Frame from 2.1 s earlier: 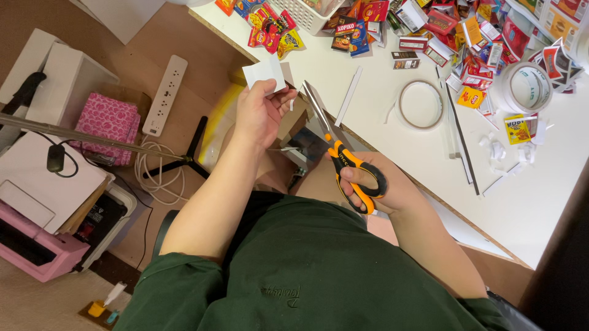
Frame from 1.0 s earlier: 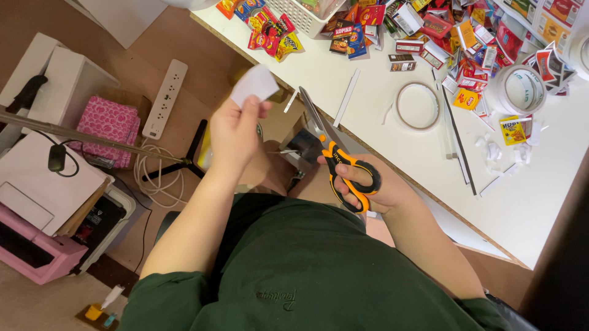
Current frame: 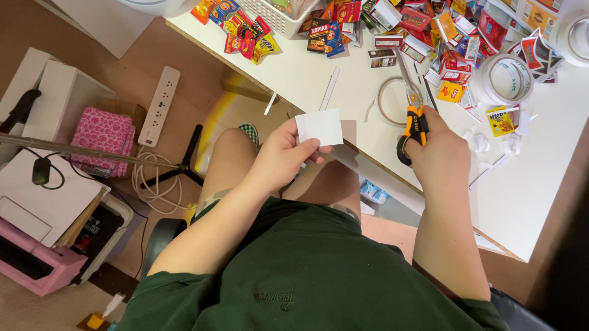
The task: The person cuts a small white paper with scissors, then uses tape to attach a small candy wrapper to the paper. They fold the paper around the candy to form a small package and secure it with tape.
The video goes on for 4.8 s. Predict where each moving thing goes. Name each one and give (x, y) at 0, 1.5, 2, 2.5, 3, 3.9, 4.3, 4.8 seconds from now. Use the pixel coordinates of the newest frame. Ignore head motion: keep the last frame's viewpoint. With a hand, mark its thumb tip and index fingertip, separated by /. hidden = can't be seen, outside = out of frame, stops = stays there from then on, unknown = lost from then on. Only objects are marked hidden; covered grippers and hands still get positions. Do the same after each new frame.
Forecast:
orange and black scissors: (414, 106) (397, 105) stops
small white paper square: (319, 128) (355, 111) stops
long paper strip, white with dark brown reverse: (329, 89) (329, 93) (355, 100) (358, 149) (350, 146) (345, 159) (348, 153) (348, 155)
left hand: (317, 140)/(320, 129) (316, 121)/(311, 106) (338, 143)/(338, 136) (355, 157)/(351, 125) (347, 153)/(349, 143) (337, 157)/(338, 123) (341, 150)/(346, 141) (339, 155)/(343, 154)
right hand: (410, 140)/(429, 111) (408, 139)/(411, 115) (361, 129)/(357, 121) (359, 142)/(358, 139) (358, 139)/(355, 135) (346, 155)/(346, 149) (351, 148)/(348, 148) (352, 148)/(351, 148)

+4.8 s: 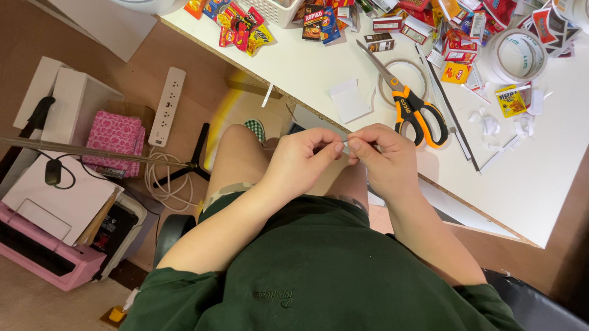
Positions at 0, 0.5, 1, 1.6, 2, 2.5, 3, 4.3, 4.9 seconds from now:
orange and black scissors: (398, 87) (401, 87) (350, 129) (340, 143) (353, 158) (349, 155) (352, 145) (345, 157) (342, 157)
long paper strip, white with dark brown reverse: (346, 145) (336, 119) (313, 75) (305, 81) (324, 103) (322, 100) (321, 98) (314, 93) (318, 96)
left hand: (337, 146)/(342, 145) (328, 124)/(333, 127) (307, 79)/(312, 80) (297, 84)/(302, 81) (317, 108)/(322, 110) (313, 103)/(315, 105) (311, 101)/(314, 100) (305, 101)/(308, 95) (305, 101)/(311, 97)
right hand: (351, 138)/(350, 139) (408, 129)/(416, 108) (373, 170)/(360, 153) (375, 173)/(348, 170) (385, 178)/(355, 179) (383, 168)/(359, 189) (380, 170)/(343, 161) (363, 181)/(353, 170) (358, 185)/(350, 166)

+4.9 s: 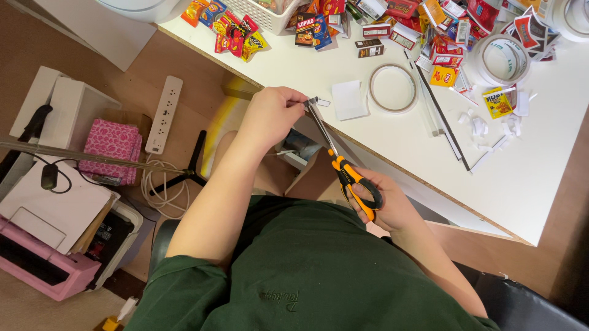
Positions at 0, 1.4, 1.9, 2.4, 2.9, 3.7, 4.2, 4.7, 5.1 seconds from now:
orange and black scissors: (335, 158) (417, 125) (438, 105) (418, 93) stops
long paper strip, white with dark brown reverse: (311, 101) (311, 84) (313, 64) (298, 69) stops
short brown and white paper snippet: (323, 102) (323, 102) (323, 102) (323, 102) (323, 102) (323, 102) (324, 75) (325, 89) (325, 89)
miniature dark brown wrapper: (369, 48) (369, 48) (369, 48) (369, 48) (375, 34) (374, 32) (372, 32) (372, 32) hidden
left hand: (299, 106)/(304, 102) (299, 86)/(307, 80) (313, 87)/(316, 75) (334, 132)/(338, 111) (336, 131)/(342, 111) (339, 132)/(343, 111) (336, 134)/(338, 109) (334, 132)/(335, 107) (333, 126)/(337, 110)
right hand: (353, 187)/(344, 169) (412, 159)/(423, 129) (440, 140)/(439, 117) (374, 54)/(372, 30) (385, 47)/(386, 44) (390, 40)/(388, 15) (335, 89)/(335, 80) (350, 71)/(342, 65) (393, 27)/(383, 3)

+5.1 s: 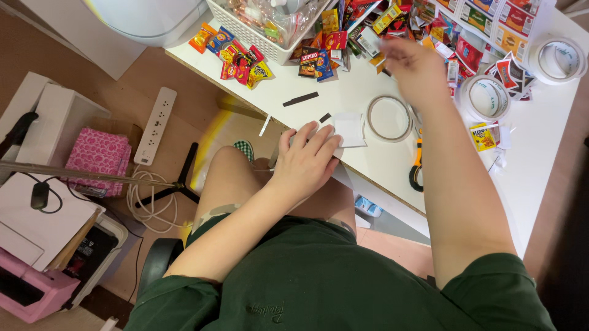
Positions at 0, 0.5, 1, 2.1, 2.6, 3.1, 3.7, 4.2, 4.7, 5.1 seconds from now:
left hand: (332, 154)/(337, 139) (334, 157)/(339, 135) (337, 157)/(339, 138) (336, 160)/(339, 139) stops
right hand: (388, 63)/(380, 42) (406, 72)/(392, 69) (388, 74)/(387, 71) (388, 68)/(391, 59) (392, 64)/(386, 58) (393, 70)/(396, 69) (384, 74)/(389, 70) (386, 78)/(390, 77) (379, 83)/(383, 83) (358, 107)/(362, 111)

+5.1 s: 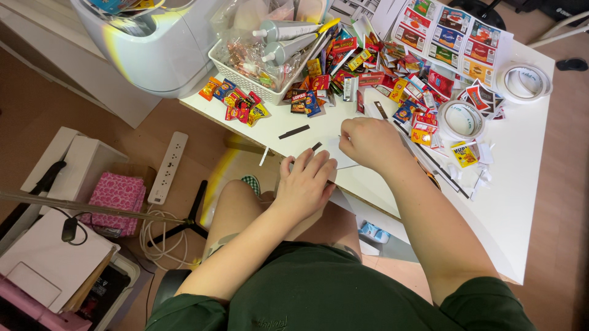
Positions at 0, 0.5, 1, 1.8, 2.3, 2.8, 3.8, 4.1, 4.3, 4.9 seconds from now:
left hand: (332, 186)/(333, 162) (332, 187)/(332, 162) (332, 185)/(332, 161) (339, 181)/(332, 155) (328, 172)/(322, 154) (326, 157)/(322, 149) (333, 145)/(331, 141) stops
right hand: (344, 135)/(349, 138) (377, 109)/(378, 111) (376, 109)/(379, 111) (342, 137)/(342, 135) (331, 154)/(328, 149) (343, 141)/(337, 135) (338, 144)/(334, 141) (339, 145)/(335, 144) (341, 144)/(336, 142) (337, 146)/(333, 146)

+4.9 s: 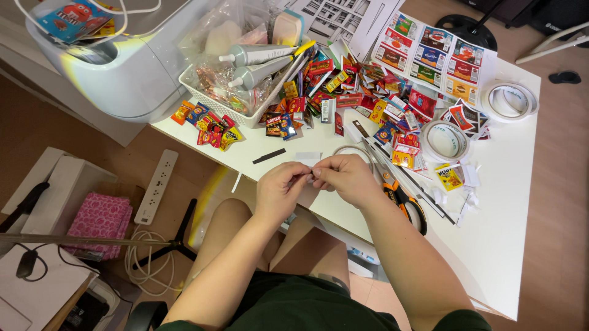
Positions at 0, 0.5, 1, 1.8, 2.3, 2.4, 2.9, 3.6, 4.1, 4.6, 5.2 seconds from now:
tiny dark taped wrapper piece: (311, 171) (313, 167) (312, 162) (309, 165) (276, 149) (271, 145) (298, 173) (317, 190) (349, 186) (345, 181) (283, 156)
small white tape backing strip: hidden hidden hidden (316, 162) (324, 157) (322, 159) (391, 185) (436, 205) hidden hidden hidden
left hand: (309, 174)/(310, 171) (308, 174)/(307, 166) (312, 170)/(311, 164) (304, 169)/(306, 157) (272, 150)/(273, 142) (267, 147)/(267, 139) (296, 177)/(298, 169) (316, 195)/(317, 188) (344, 190)/(349, 185) (340, 181)/(344, 178) (278, 164)/(279, 157)
right hand: (316, 172)/(312, 171) (319, 167)/(316, 166) (318, 164)/(315, 164) (324, 162)/(320, 163) (332, 155)/(329, 153) (328, 158)/(324, 154) (399, 184)/(397, 183) (432, 198)/(432, 197) (430, 201)/(431, 202) (424, 202)/(425, 200) (364, 187)/(365, 186)

